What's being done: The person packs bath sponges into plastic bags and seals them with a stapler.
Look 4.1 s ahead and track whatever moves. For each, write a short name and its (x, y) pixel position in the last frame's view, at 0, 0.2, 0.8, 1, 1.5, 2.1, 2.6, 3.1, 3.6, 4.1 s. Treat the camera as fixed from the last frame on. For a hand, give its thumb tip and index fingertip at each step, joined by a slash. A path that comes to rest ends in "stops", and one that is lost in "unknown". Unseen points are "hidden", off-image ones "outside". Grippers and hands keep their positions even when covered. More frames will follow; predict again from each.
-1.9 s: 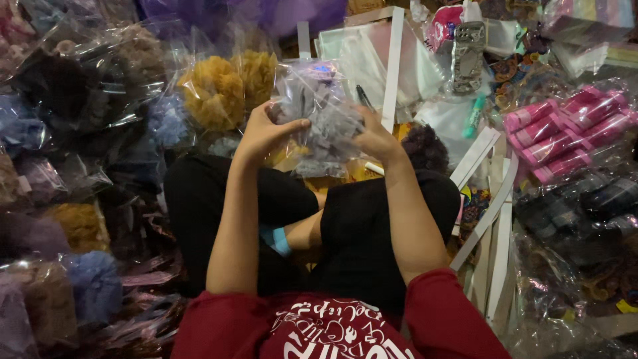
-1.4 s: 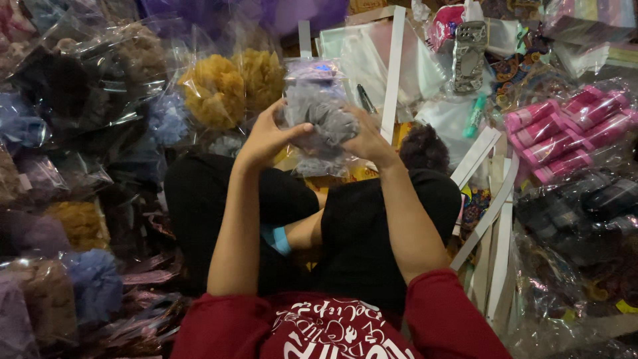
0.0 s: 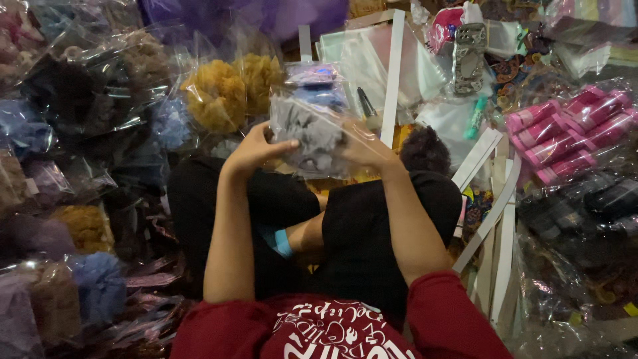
gray sponge in clear bag: (307, 135) (308, 130) (309, 99) (331, 108) (323, 136) (329, 139) (337, 136) (341, 134) (337, 141) (337, 141)
left hand: (304, 152)/(294, 142) (306, 151)/(296, 141) (321, 115)/(313, 107) (300, 113)/(282, 92) (293, 105)/(306, 103) (293, 103)/(305, 100) (302, 116)/(317, 108) (321, 112)/(309, 105) (312, 116)/(320, 108) (321, 119)/(318, 106)
right hand: (322, 164)/(314, 128) (319, 164)/(319, 154) (351, 103)/(352, 99) (356, 99)/(357, 93) (346, 104)/(335, 102) (363, 103)/(350, 86) (382, 112)/(367, 109) (368, 115)/(369, 97) (368, 121)/(357, 117) (356, 121)/(350, 101)

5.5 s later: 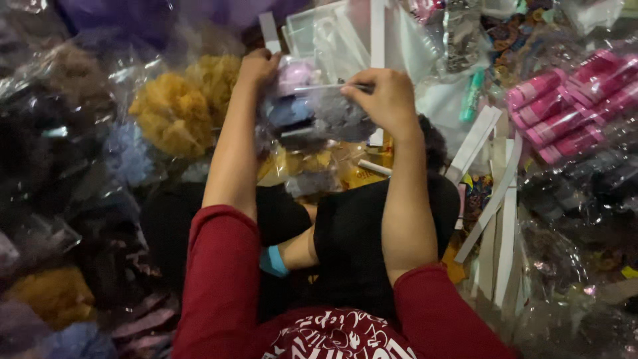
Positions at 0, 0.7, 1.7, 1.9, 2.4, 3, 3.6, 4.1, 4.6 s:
gray sponge in clear bag: (339, 112) (341, 136) (312, 152) (294, 156) (322, 208) (314, 188) (313, 184) (306, 189) (308, 191)
metal stapler: hidden hidden (351, 100) (351, 100) (349, 97) (343, 106) (323, 134) (313, 134) (308, 137)
cardboard strip with bagged sponges attached: (290, 90) (340, 76) (290, 118) (266, 122) (322, 177) (302, 157) (302, 150) (293, 153) (290, 154)
left hand: (291, 47)/(283, 60) (273, 78)/(311, 83) (275, 123)/(270, 117) (253, 129)/(250, 126) (308, 184)/(308, 175) (296, 159)/(296, 152) (305, 152)/(301, 140) (314, 161)/(298, 139) (313, 163)/(298, 152)
right hand: (342, 95)/(346, 91) (363, 102)/(365, 98) (399, 84)/(391, 90) (362, 113)/(363, 98) (332, 116)/(354, 84) (340, 115)/(332, 91) (314, 155)/(316, 123) (309, 149)/(314, 119) (309, 151)/(316, 125)

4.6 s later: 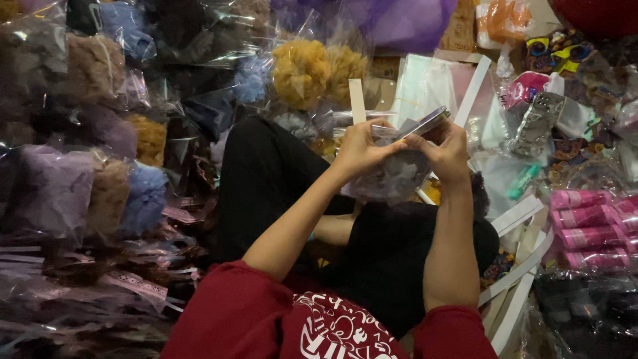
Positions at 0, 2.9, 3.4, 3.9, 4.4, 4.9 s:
metal stapler: (423, 125) (371, 159) (376, 170) stops
long white cardboard strip: (472, 92) (472, 92) (467, 116) (472, 114) (468, 114) (475, 111)
right hand: (403, 145)/(417, 130) (366, 177)/(382, 169) (444, 141)/(452, 136) (445, 150)/(460, 147) (464, 141)/(462, 140) (461, 114)/(459, 97)

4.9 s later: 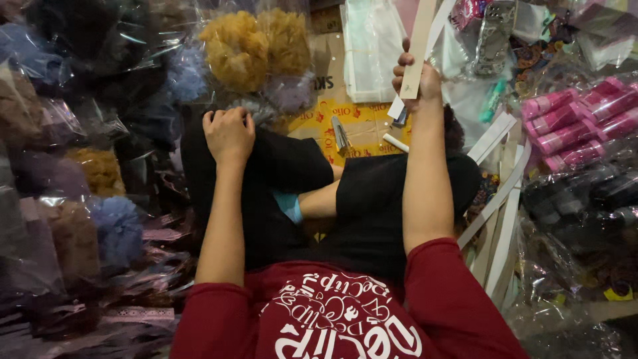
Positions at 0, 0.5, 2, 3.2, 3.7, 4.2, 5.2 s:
yellow sponge in clear bag: (235, 52) (235, 52) (327, 123) (318, 144) (321, 130) (322, 144) (322, 149)
long white cardboard strip: (420, 45) (364, 58) (341, 59) stops
left hand: (250, 116)/(248, 119) (252, 100)/(241, 84) (324, 142)/(312, 114) (319, 117)/(306, 110) (326, 126)/(317, 119) (317, 115)/(311, 111) (317, 112)/(314, 114)
right hand: (408, 52)/(402, 35) (366, 83)/(359, 87) (332, 110)/(339, 90) (328, 112)/(332, 106) (336, 105)/(339, 95) (333, 107)/(333, 101) (337, 105)/(335, 103)

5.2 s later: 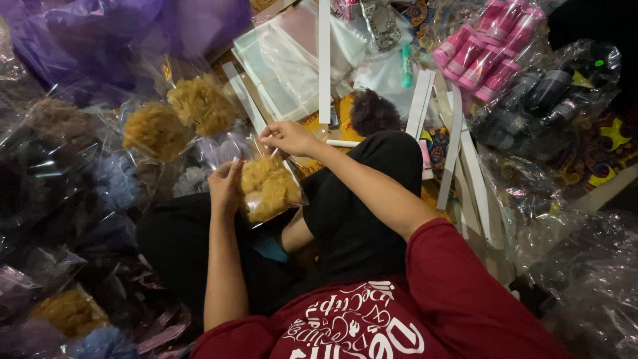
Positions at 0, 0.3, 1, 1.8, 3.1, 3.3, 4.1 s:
left hand: (245, 159)/(244, 161) (247, 160)/(240, 154) (229, 161)/(228, 152) (226, 168)/(232, 162) (233, 160)/(225, 146) (231, 163)/(234, 157) (236, 162)/(233, 165)
right hand: (256, 146)/(255, 145) (261, 149)/(257, 142) (266, 136)/(253, 130) (273, 136)/(264, 146) (268, 150)/(253, 140) (272, 145)/(258, 145) (264, 156)/(254, 149)

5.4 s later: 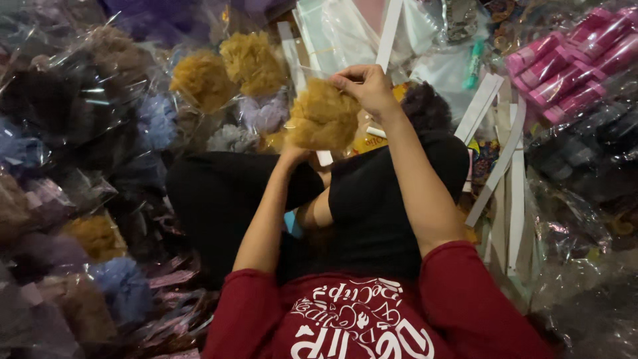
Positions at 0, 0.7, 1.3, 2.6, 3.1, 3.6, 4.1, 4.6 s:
metal stapler: hidden hidden hidden (320, 139) (321, 138) (319, 74) (304, 98) (307, 101)
yellow sponge in clear bag: (323, 118) (332, 96) (324, 124) (259, 104) (276, 120) (297, 147) (304, 152) (309, 154)
long white cardboard strip: (297, 75) (311, 53) (325, 54) (229, 52) (236, 60) (271, 70) (290, 67) (288, 64)
left hand: (315, 138)/(316, 124) (316, 128)/(310, 100) (303, 103)/(316, 100) (255, 79)/(281, 77) (254, 96)/(272, 94) (281, 120)/(279, 109) (291, 121)/(290, 110) (313, 125)/(300, 119)
right hand: (328, 80)/(328, 84) (354, 57)/(352, 56) (320, 86)/(322, 87) (340, 75)/(337, 76) (320, 153)/(332, 147) (312, 87)/(315, 88) (291, 117)/(295, 106) (292, 124)/(303, 111)

